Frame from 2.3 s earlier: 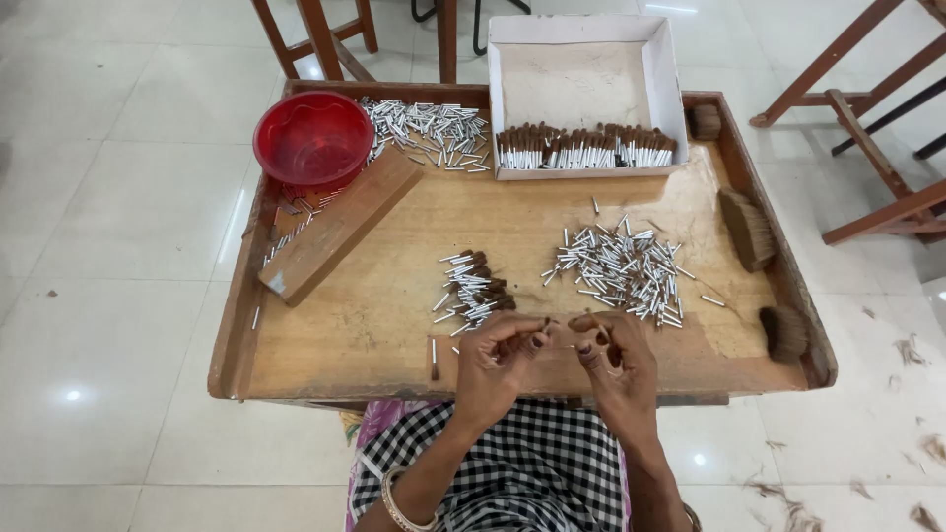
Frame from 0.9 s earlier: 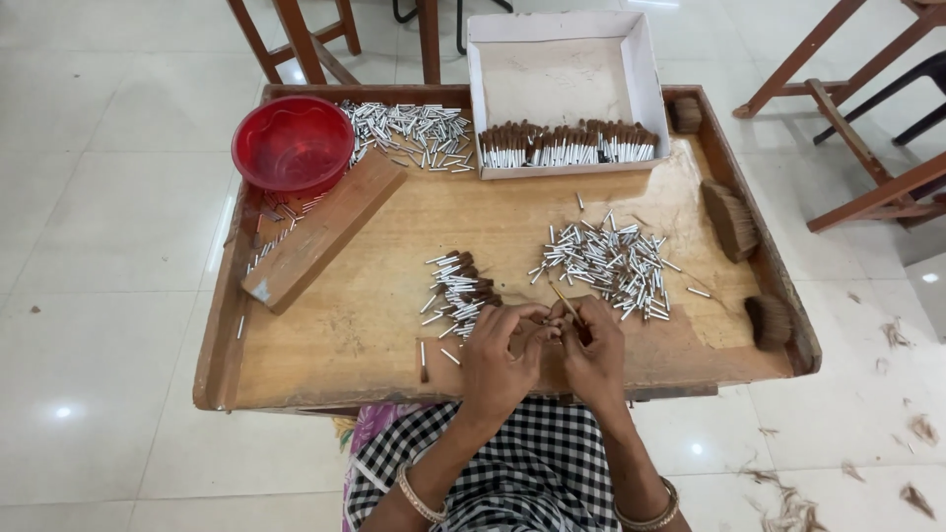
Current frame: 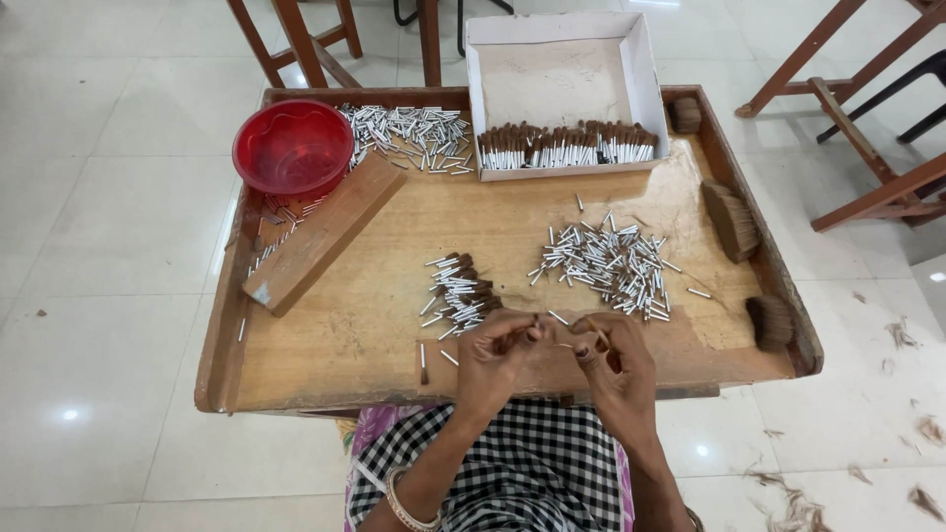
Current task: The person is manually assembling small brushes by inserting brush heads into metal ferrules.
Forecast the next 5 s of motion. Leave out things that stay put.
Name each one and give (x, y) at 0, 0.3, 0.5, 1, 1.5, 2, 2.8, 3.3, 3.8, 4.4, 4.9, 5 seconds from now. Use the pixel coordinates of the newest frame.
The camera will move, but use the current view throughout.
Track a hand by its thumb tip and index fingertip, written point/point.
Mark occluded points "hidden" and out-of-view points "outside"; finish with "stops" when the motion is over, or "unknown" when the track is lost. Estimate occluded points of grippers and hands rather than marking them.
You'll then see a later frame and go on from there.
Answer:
thin yellow stick tool: (603, 338) (631, 354) (607, 336) (561, 299) (576, 330) (569, 344) (623, 362) (587, 311) (559, 272) (575, 335) (562, 343) (562, 341)
brush head in metal ferrule: (537, 327) (555, 349) (540, 329) hidden hidden hidden hidden hidden hidden hidden hidden hidden
brush head in metal ferrule: (557, 316) (557, 316) (557, 316) (558, 313) (550, 337) (517, 327) (552, 354) (544, 341) hidden hidden hidden hidden
left hand: (540, 332)/(542, 319) (557, 356)/(563, 345) (551, 349)/(554, 345) (456, 300)/(469, 278) (539, 331)/(541, 325) (530, 329)/(528, 324) (552, 361)/(559, 354) (553, 355)/(556, 352) (469, 305)/(478, 281) (530, 327)/(528, 319) (542, 333)/(536, 327) (540, 331)/(536, 324)
right hand: (576, 342)/(576, 331) (571, 339)/(566, 336) (583, 340)/(568, 323) (572, 321)/(572, 304) (574, 344)/(576, 319) (588, 354)/(578, 342) (564, 348)/(561, 345) (552, 356)/(552, 355) (575, 291)/(575, 282) (588, 339)/(580, 332) (578, 350)/(573, 338) (576, 348)/(569, 338)

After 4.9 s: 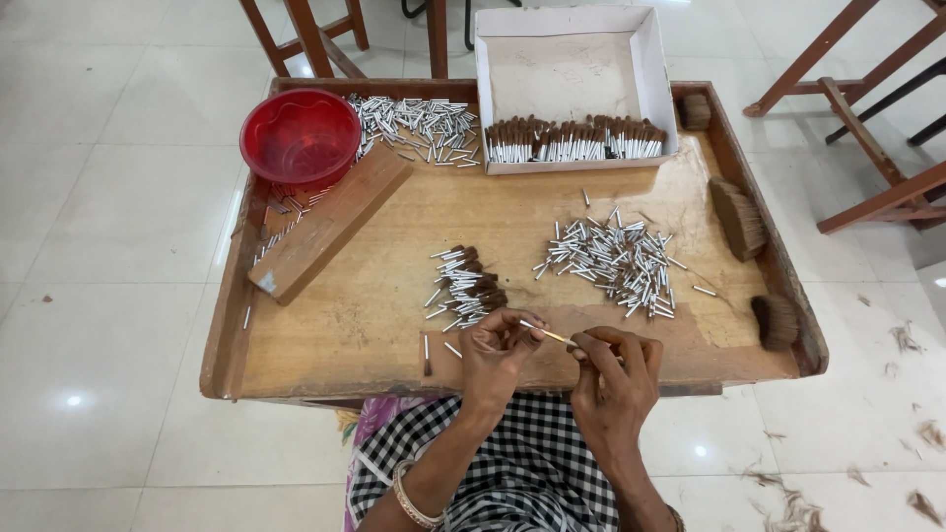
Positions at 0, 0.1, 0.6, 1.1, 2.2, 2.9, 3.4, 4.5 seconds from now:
thin yellow stick tool: (566, 341) (566, 339) (634, 359) hidden (572, 332) (571, 339) (613, 349) (564, 292)
brush head in metal ferrule: (531, 327) (531, 325) (559, 351) (541, 333) hidden hidden hidden hidden
brush head in metal ferrule: hidden hidden hidden hidden (524, 313) (524, 321) (547, 323) hidden
left hand: (546, 331)/(541, 324) (545, 329)/(541, 321) (555, 359)/(566, 348) (544, 345)/(552, 347) (536, 318)/(533, 315) (537, 323)/(534, 320) (544, 332)/(545, 319) (462, 295)/(466, 281)
right hand: (583, 349)/(577, 337) (581, 346)/(574, 336) (574, 344)/(571, 341) (554, 353)/(556, 350) (596, 342)/(584, 327) (593, 350)/(581, 334) (583, 340)/(581, 330) (585, 317)/(578, 299)

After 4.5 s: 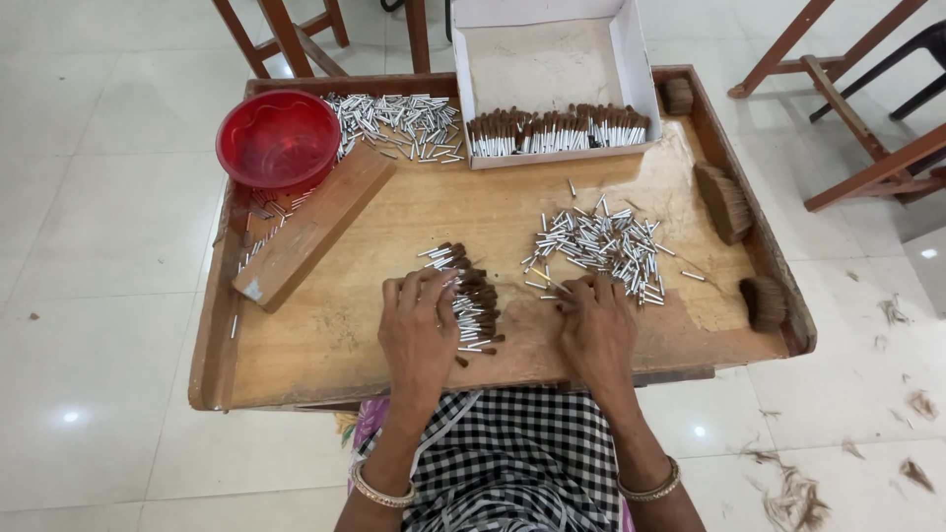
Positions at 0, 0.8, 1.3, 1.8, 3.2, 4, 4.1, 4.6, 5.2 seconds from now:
thin yellow stick tool: (553, 282) (566, 333) (611, 349) hidden (562, 333) (623, 333) (602, 329) (556, 269) (564, 323)
brush head in metal ferrule: hidden (523, 320) (552, 338) (532, 326) (407, 240) stops
brush head in metal ferrule: hidden hidden hidden hidden (522, 320) (546, 339) (537, 323) hidden hidden
left hand: (450, 290)/(453, 276) (534, 321)/(532, 315) (553, 350)/(557, 339) (541, 337)/(545, 340) (530, 320)/(526, 316) (545, 347)/(552, 334) (547, 345)/(547, 332) (460, 287)/(468, 270) (522, 309)/(518, 304)
right hand: (576, 306)/(567, 288) (586, 343)/(575, 328) (564, 335)/(560, 328) (542, 342)/(543, 343) (581, 340)/(570, 328) (570, 329)/(557, 328) (577, 327)/(558, 314) (551, 286)/(570, 274) (584, 330)/(574, 319)

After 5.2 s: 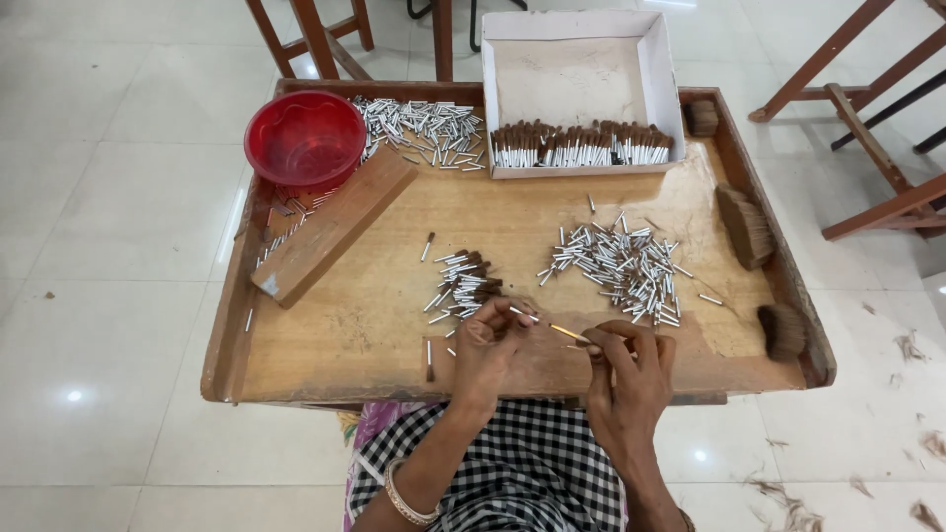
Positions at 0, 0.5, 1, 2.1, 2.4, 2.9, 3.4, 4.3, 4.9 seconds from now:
thin yellow stick tool: (578, 337) (569, 336) (643, 359) (547, 294) (589, 315) (572, 345) (634, 357) (417, 234) (487, 253)
brush head in metal ferrule: (427, 245) (427, 245) (427, 245) (427, 245) (427, 245) (427, 245) (427, 245) (421, 246) (452, 250)
brush head in metal ferrule: (523, 313) (524, 319) (560, 351) hidden hidden hidden hidden hidden hidden
brush head in metal ferrule: hidden hidden hidden (541, 313) (549, 324) (533, 326) (563, 354) hidden hidden
left hand: (535, 321)/(531, 316) (532, 327)/(533, 320) (560, 357)/(569, 344) (520, 317)/(524, 304) (553, 335)/(556, 321) (545, 330)/(543, 325) (560, 365)/(570, 354) (470, 330)/(473, 315) (438, 300)/(436, 286)
right hand: (597, 346)/(588, 334) (578, 340)/(569, 337) (582, 341)/(574, 338) (565, 313)/(562, 301) (595, 333)/(594, 313) (589, 352)/(581, 339) (576, 350)/(572, 345) (443, 235)/(424, 226) (499, 261)/(489, 248)

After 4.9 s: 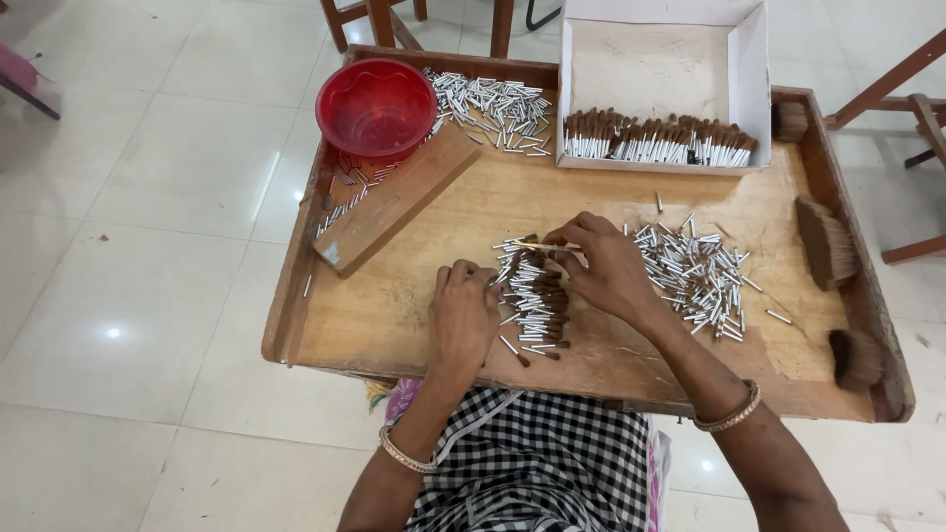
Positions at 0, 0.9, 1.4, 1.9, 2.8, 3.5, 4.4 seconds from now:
thin yellow stick tool: (548, 247) (557, 249) (525, 342) (560, 359) (605, 368) (544, 361) (536, 269)
bunch of assembled brush heads: (534, 296) (534, 296) (534, 296) (534, 296) (534, 296) (534, 296) (521, 280)
left hand: (493, 289)/(492, 275) (482, 235)/(485, 217) (460, 360)/(484, 331) (522, 349)/(521, 338) (483, 314)/(485, 301) (471, 278)/(466, 240) (472, 244)/(491, 209)
right hand: (560, 257)/(551, 242) (568, 259)/(561, 243) (537, 348)/(533, 332) (575, 349)/(571, 331) (607, 370)/(597, 348) (561, 361)/(550, 346) (555, 276)/(539, 260)

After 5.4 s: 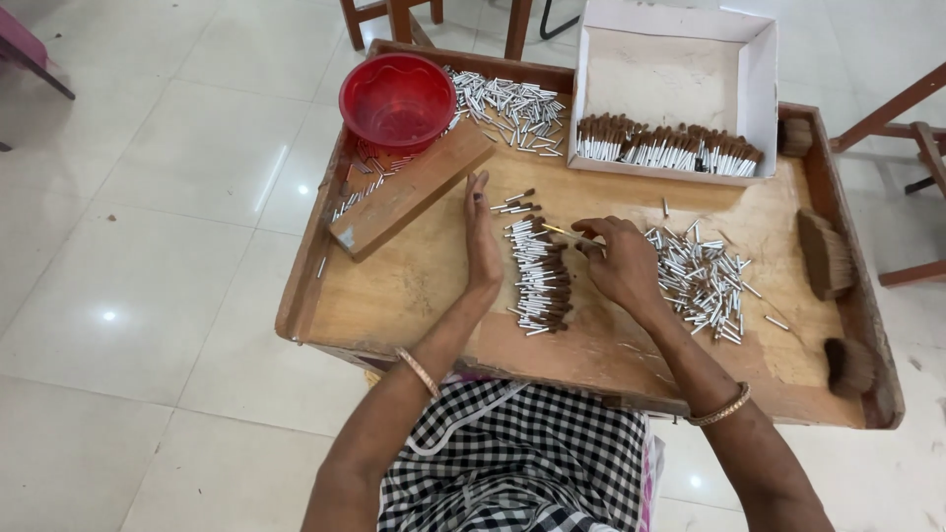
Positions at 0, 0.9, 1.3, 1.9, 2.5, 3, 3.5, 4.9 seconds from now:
thin yellow stick tool: (573, 236) (569, 329) (599, 331) (679, 369) (656, 357) (621, 279) (683, 328) (689, 358)
bunch of assembled brush heads: (540, 272) (541, 271) (550, 272) (529, 221) (527, 202) stops
left hand: (476, 195)/(481, 170) (540, 209)/(529, 174) (568, 276)/(559, 232) (559, 242)/(558, 200) (474, 244)/(475, 227) (554, 244)/(555, 224) (648, 327)/(644, 320) (625, 347)/(635, 339)
right hand: (586, 247)/(574, 228) (575, 335)/(566, 318) (600, 331)/(594, 308) (658, 355)/(659, 345) (633, 345)/(634, 334) (616, 291)/(630, 280) (658, 329)/(656, 316) (653, 346)/(650, 332)

